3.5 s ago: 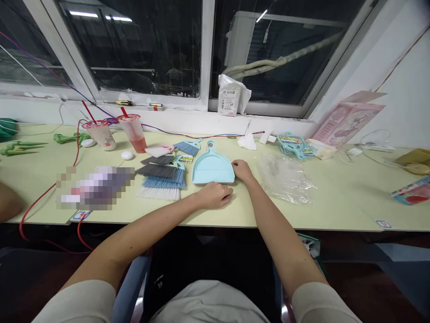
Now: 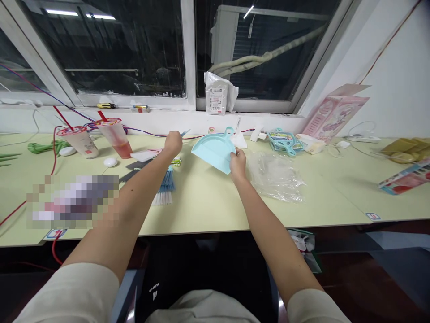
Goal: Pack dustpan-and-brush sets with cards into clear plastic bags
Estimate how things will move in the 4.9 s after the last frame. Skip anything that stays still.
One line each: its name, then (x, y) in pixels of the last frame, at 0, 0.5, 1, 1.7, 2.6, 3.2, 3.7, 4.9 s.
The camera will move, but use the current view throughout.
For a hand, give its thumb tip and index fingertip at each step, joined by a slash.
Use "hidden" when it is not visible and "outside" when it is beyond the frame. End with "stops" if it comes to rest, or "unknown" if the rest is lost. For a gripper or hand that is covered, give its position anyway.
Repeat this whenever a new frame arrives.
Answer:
light blue dustpan: (216, 150) (217, 159) (214, 159) (209, 172) (213, 170) (212, 168) (210, 182) (205, 186)
light blue hand brush: (179, 137) (205, 147) (214, 156) (209, 169) (213, 166) (212, 164) (210, 180) (205, 185)
left hand: (181, 138)/(180, 140) (208, 158)/(209, 158) (209, 159)/(208, 160) (207, 159)/(203, 163) (211, 164)/(210, 161) (209, 161)/(206, 161) (199, 168)/(205, 166) (188, 170)/(185, 168)

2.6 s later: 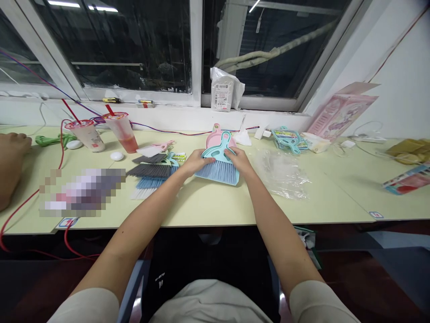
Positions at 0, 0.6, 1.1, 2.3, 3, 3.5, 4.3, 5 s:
light blue dustpan: (218, 165) (217, 163) (215, 177) (210, 181) (211, 177) (212, 177) (217, 178) (218, 177)
light blue hand brush: (219, 161) (218, 160) (215, 175) (209, 180) (211, 177) (212, 177) (216, 178) (219, 176)
left hand: (217, 159)/(215, 157) (214, 157)/(211, 157) (204, 164)/(210, 161) (193, 165)/(189, 163) (191, 167)/(188, 164) unknown
right hand: (223, 150)/(224, 154) (219, 157)/(219, 154) (226, 151)/(229, 162) (218, 170)/(217, 169) (223, 167)/(221, 167) stops

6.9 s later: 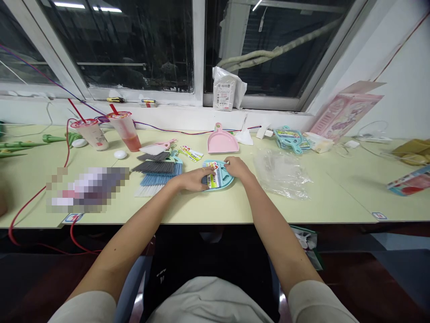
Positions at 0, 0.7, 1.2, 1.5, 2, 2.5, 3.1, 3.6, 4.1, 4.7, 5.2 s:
light blue dustpan: (219, 177) (218, 177) (219, 176) (220, 175) (221, 176) (219, 175) (219, 175) (218, 175) (221, 158) (217, 144) (215, 159)
light blue hand brush: (221, 176) (220, 177) (221, 175) (222, 174) (223, 175) (221, 174) (221, 174) (220, 174) (223, 157) (219, 143) (217, 158)
colorful printed card: (214, 175) (213, 176) (213, 175) (213, 175) (213, 175) (211, 176) (211, 176) (212, 174) (215, 156) (211, 142) (209, 157)
clear plastic bag: hidden hidden hidden (283, 173) (286, 166) (243, 162) (219, 169) (208, 170) (218, 197) (229, 180) (223, 178)
left hand: (207, 188)/(217, 176) (208, 174)/(216, 170) (208, 169)/(213, 169) (208, 169)/(213, 169) (208, 168)/(213, 169) (207, 153)/(210, 154) (202, 155)/(200, 150) (198, 154)/(196, 150) (209, 175)/(212, 171) (214, 173)/(210, 167) unknown
right hand: (226, 164)/(224, 164) (224, 163)/(223, 163) (277, 152)/(278, 149) (296, 167)/(300, 169) (308, 160)/(307, 160) (275, 156)/(275, 159) (240, 161)/(237, 159) (237, 177)/(230, 170) (237, 167)/(234, 165) (235, 154)/(233, 148) (232, 165)/(227, 159)

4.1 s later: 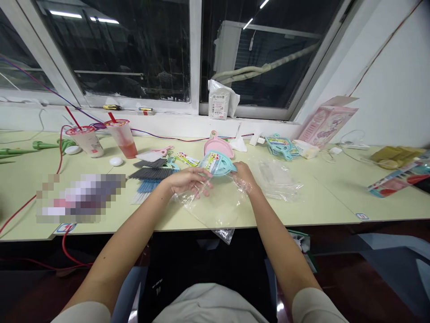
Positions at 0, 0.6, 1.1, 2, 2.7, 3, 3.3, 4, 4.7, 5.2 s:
light blue dustpan: (218, 164) (213, 151) (212, 165) (190, 162) (178, 162) (183, 161) (186, 161) (197, 167) (201, 169) (204, 168)
light blue hand brush: (219, 163) (215, 150) (214, 164) (191, 160) (180, 161) (186, 160) (189, 160) (200, 166) (204, 168) (206, 167)
colorful printed card: (212, 162) (208, 149) (206, 163) (182, 157) (169, 156) (174, 157) (177, 158) (188, 165) (192, 165) (195, 164)
clear plastic bag: (215, 203) (225, 185) (220, 183) (219, 178) (223, 170) (222, 171) (223, 172) (221, 178) stops
right hand: (232, 173)/(230, 171) (230, 160)/(228, 155) (228, 171)/(223, 165) (231, 172)/(235, 163) (241, 156)/(244, 149) (238, 160)/(242, 152) (237, 160)/(240, 153) (231, 161)/(226, 160) (234, 155)/(221, 160) (233, 156)/(221, 158)

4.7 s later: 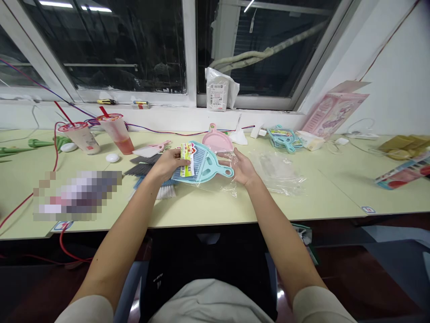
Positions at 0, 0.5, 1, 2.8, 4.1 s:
light blue dustpan: (198, 164) (201, 163) (204, 165) stops
colorful printed card: (188, 160) (191, 159) (196, 163) (199, 164) (201, 163)
right hand: (233, 148)/(219, 154) (231, 150)/(220, 152) (228, 153)/(219, 154) (233, 162)/(222, 152) (234, 162)/(221, 155)

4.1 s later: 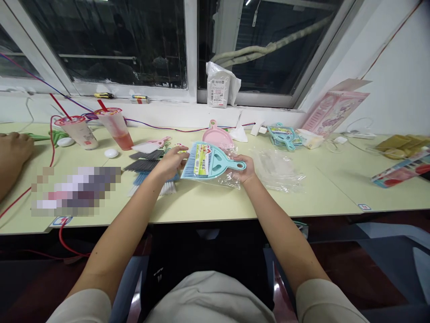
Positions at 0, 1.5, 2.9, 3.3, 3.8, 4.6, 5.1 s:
light blue dustpan: (208, 161) (207, 171) (208, 174) (208, 174) (208, 176) (209, 176) (210, 174)
light blue hand brush: (210, 161) (209, 170) (208, 173) (209, 173) (209, 176) (210, 175) (212, 174)
colorful printed card: (202, 160) (203, 170) (203, 173) (205, 173) (204, 177) (204, 175) (205, 174)
clear plastic bag: (214, 166) (207, 172) (207, 175) stops
left hand: (191, 155)/(191, 148) (187, 167)/(191, 158) (197, 166)/(197, 158) (199, 169)/(200, 159) (193, 169)/(198, 162) (192, 185)/(198, 179) (201, 190)/(206, 190)
right hand: (234, 159)/(221, 151) (227, 165)/(231, 163) (208, 171)/(202, 170) (212, 166)/(203, 165) (201, 163)/(186, 157) (195, 161)/(191, 164) (200, 160)/(193, 161)

